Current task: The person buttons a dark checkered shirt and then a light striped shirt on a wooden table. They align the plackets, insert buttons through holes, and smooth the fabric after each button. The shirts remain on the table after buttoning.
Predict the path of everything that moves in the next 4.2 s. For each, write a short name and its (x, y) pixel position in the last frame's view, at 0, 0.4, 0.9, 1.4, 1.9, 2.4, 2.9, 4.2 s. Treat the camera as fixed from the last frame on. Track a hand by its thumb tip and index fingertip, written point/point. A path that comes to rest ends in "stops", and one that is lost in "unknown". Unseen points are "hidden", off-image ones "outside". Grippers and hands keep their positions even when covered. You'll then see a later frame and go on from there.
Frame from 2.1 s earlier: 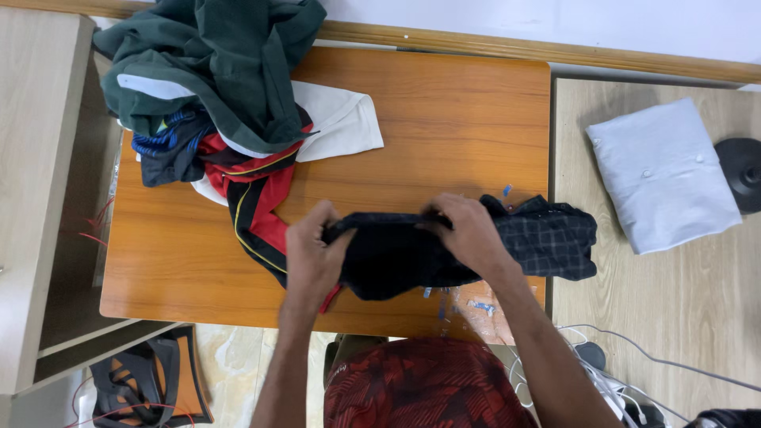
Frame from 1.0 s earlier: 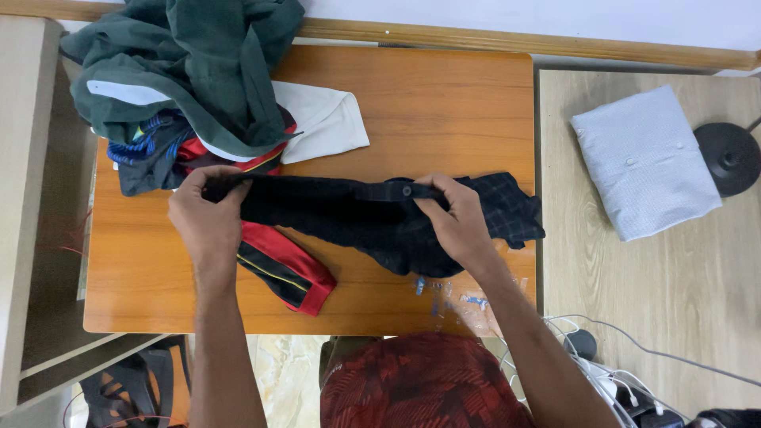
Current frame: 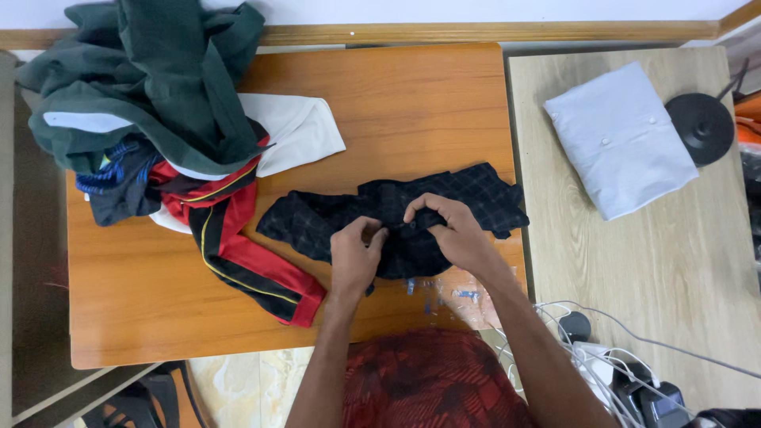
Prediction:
right hand: (432, 228)/(411, 218) (409, 238)/(413, 216) (401, 238)/(398, 223) (402, 220)/(396, 212) (401, 219)/(395, 213) (395, 225)/(392, 217) (387, 229)/(386, 218) (388, 233)/(384, 225)

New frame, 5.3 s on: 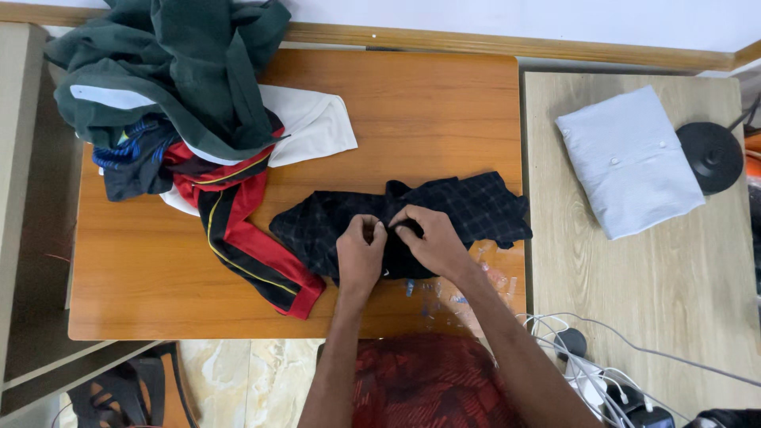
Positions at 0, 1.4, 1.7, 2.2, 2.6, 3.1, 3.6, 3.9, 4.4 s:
left hand: (381, 223)/(377, 225) (366, 228)/(364, 233) (360, 227)/(349, 232) (388, 227)/(384, 216) (392, 228)/(392, 222) (392, 218)/(389, 220) (393, 219)/(389, 221) (395, 224)/(391, 224) (383, 228)/(382, 228)
right hand: (397, 229)/(394, 223) (399, 219)/(399, 212) (395, 223)/(402, 217) (396, 212)/(404, 231) (396, 213)/(404, 232) (401, 226)/(403, 212) (403, 226)/(402, 218) (400, 230)/(400, 217) (398, 238)/(402, 232)

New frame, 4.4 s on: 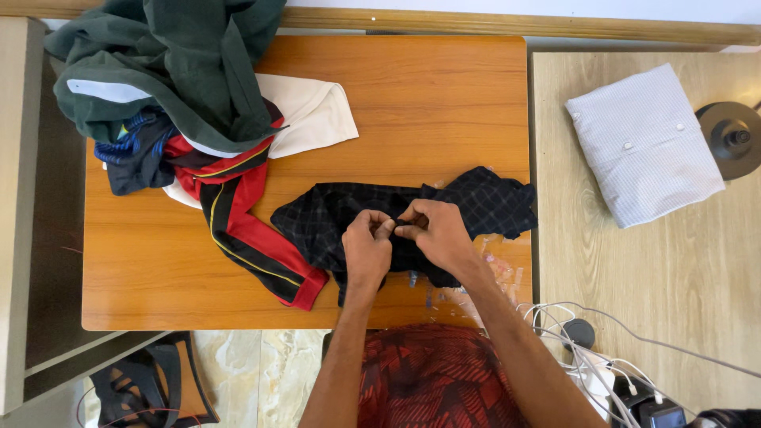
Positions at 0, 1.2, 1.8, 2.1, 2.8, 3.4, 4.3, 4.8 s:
left hand: (387, 222)/(386, 222) (413, 222)/(397, 211) (411, 218)/(405, 209) (398, 200)/(396, 199) (416, 217)/(405, 207) (414, 219)/(408, 216) (403, 216)/(397, 217) (397, 223)/(391, 219)
right hand: (401, 232)/(406, 226) (421, 226)/(420, 212) (421, 218)/(424, 205) (417, 213)/(419, 201) (425, 217)/(426, 206) (413, 227)/(418, 212) (420, 221)/(430, 218) (409, 221)/(412, 211)

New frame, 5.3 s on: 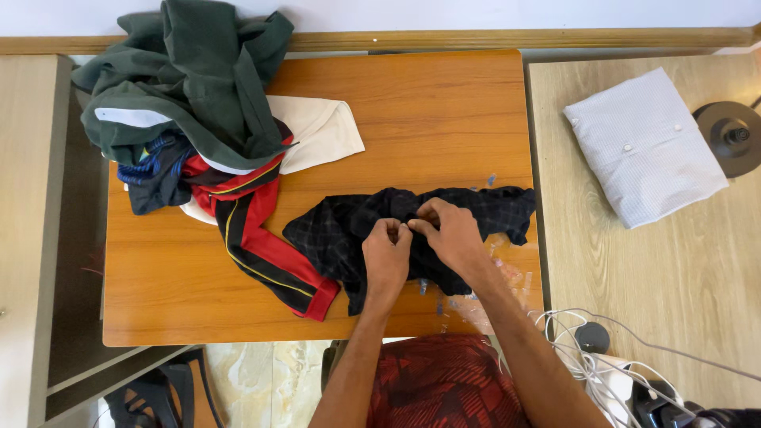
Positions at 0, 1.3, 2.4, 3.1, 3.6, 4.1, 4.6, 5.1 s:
dark checkered shirt: (402, 226) (375, 222) (382, 213) (371, 205) (340, 196) (197, 73) (230, 102) (230, 102)
light striped shirt: (644, 147) (644, 147) (644, 147) (644, 147) (644, 147) (644, 147) (644, 147) (630, 139)
left hand: (407, 225)/(402, 228) (217, 221)/(189, 210) (407, 298)/(354, 231) (379, 245)/(325, 177) (262, 179)/(249, 136) (238, 140)/(211, 98) (441, 249)/(431, 231) (468, 248)/(459, 233)
right hand: (415, 222)/(422, 215) (487, 184)/(515, 158) (399, 222)/(396, 216) (390, 205)/(387, 180) (413, 207)/(406, 202) (504, 205)/(505, 197) (618, 212)/(646, 221) (591, 173)/(599, 160)

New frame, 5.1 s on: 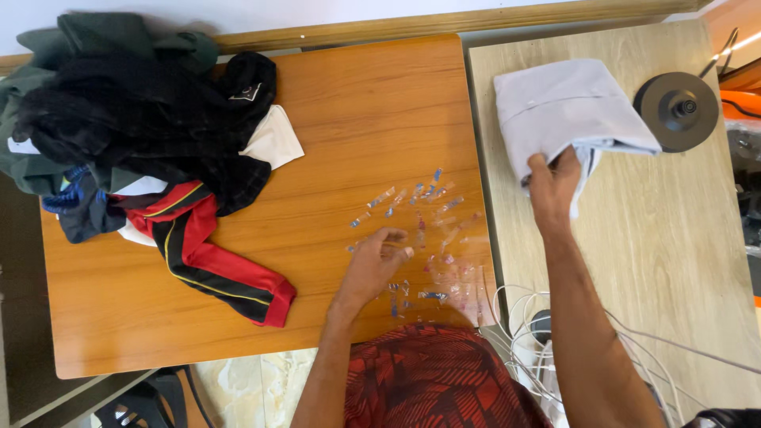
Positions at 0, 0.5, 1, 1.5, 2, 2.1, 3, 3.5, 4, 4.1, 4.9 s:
light striped shirt: (568, 121) (358, 233) (351, 239) (347, 239) (325, 224) (323, 225) (272, 233) (254, 241) (238, 235) (237, 237) (219, 242)
left hand: (408, 251)/(401, 235) (321, 246)/(317, 246) (317, 263)/(279, 234) (307, 250)/(298, 235) (194, 244)/(171, 230) (232, 243)/(215, 229) (372, 270)/(361, 242) (257, 271)/(258, 256) (296, 296)/(273, 266) (272, 292)/(266, 272) (217, 298)/(216, 288)
right hand: (531, 160)/(539, 145) (344, 274)/(343, 262) (397, 258)/(405, 219) (412, 229)/(407, 216) (428, 211)/(437, 189) (409, 220)/(420, 203) (311, 252)/(302, 227) (296, 299)/(283, 244) (261, 250)/(265, 246) (248, 242)/(251, 239) (244, 293)/(247, 272)

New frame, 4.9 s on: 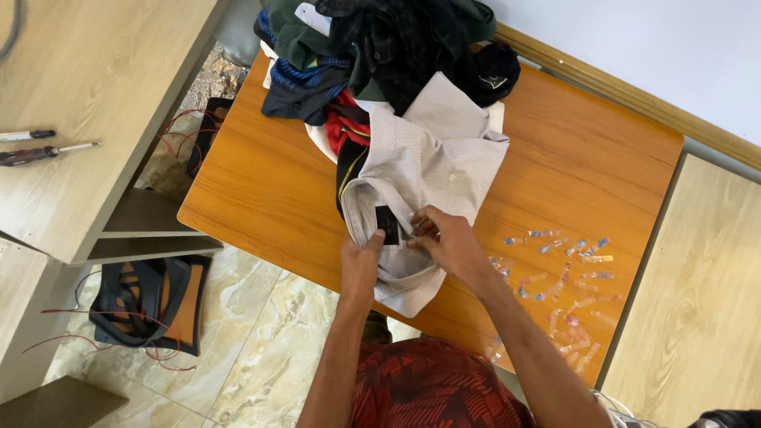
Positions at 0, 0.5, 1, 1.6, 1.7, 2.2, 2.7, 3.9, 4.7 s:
light striped shirt: (422, 190) (421, 191) (419, 195) (422, 200) (423, 201) (425, 192) (445, 188) (434, 189) (434, 196)
left hand: (380, 231)/(373, 222) (407, 239)/(413, 226) (427, 247)/(422, 240) (445, 257)/(445, 247) (450, 258)/(456, 246) (466, 259)/(464, 247) (481, 245)/(479, 242) (464, 255)/(463, 248) (467, 251)/(460, 251)
right hand: (408, 241)/(417, 226) (423, 235)/(424, 225) (448, 255)/(449, 238) (455, 255)/(463, 246) (462, 256)/(465, 248) (470, 259)/(481, 249) (500, 248)/(499, 235) (483, 258)/(483, 253) (475, 257)/(473, 250)

